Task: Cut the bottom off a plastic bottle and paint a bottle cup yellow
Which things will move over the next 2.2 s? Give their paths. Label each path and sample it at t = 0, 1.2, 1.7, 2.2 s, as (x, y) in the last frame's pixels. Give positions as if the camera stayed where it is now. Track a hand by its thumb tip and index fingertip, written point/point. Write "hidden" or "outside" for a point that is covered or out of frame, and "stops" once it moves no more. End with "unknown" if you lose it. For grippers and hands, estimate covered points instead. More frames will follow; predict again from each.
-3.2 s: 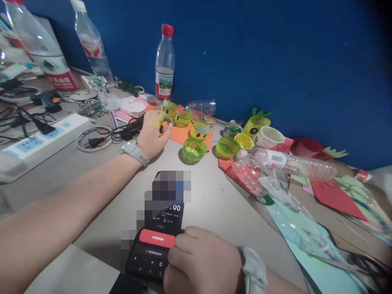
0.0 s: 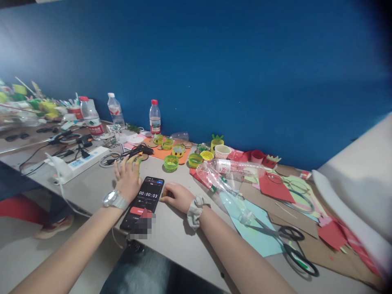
black smartphone: (144, 204) hidden (98, 184) (98, 184)
right hand: (157, 198)/(162, 198) (162, 193)/(165, 195) (158, 174)/(150, 173) (303, 129)/(250, 142)

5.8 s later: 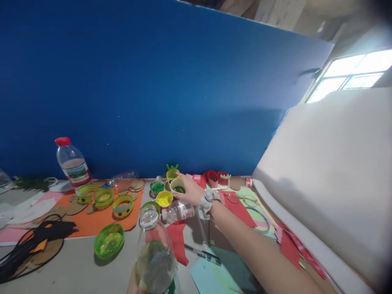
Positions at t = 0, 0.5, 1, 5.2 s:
clear plastic bottle with green label: hidden hidden (144, 259) (200, 265)
right hand: (174, 195)/(176, 173) (171, 191)/(174, 172) (176, 192)/(181, 170) (228, 272)/(214, 252)

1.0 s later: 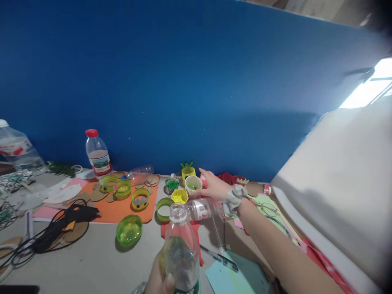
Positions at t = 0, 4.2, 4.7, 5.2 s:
clear plastic bottle with green label: (181, 255) (213, 282) (193, 255) (189, 257)
left hand: (172, 267)/(182, 248) outside/(200, 252) (190, 279)/(179, 237) (187, 274)/(174, 234)
right hand: (194, 191)/(198, 169) (252, 280)/(234, 257) (251, 275)/(238, 256) (253, 284)/(233, 256)

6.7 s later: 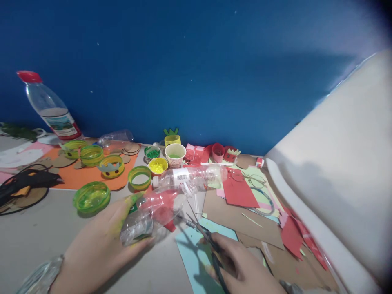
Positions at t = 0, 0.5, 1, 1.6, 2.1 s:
clear plastic bottle with green label: (153, 217) (162, 228) (159, 224) (168, 237) (169, 240)
black-handled scissors: (209, 241) (214, 246) (215, 246) (217, 249) (219, 254)
left hand: (148, 231)/(142, 195) (147, 242)/(147, 208) (148, 238)/(145, 204) (148, 247)/(153, 214) (144, 252)/(155, 218)
right hand: (209, 262)/(204, 249) (212, 272)/(219, 267) (212, 270)/(227, 269) (212, 271)/(217, 269) (215, 272)/(217, 267)

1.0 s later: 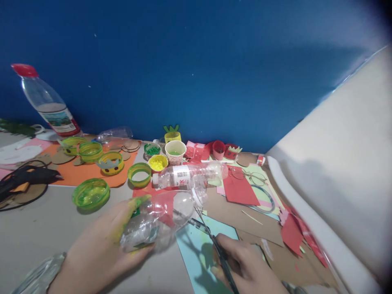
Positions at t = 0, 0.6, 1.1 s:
clear plastic bottle with green label: (159, 221) (167, 234) (169, 237)
black-handled scissors: (215, 243) (217, 246) (219, 251)
left hand: (148, 235)/(145, 201) (148, 244)/(153, 211) (144, 249)/(155, 215)
right hand: (212, 267)/(227, 266) (212, 267)/(217, 266) (215, 268)/(217, 264)

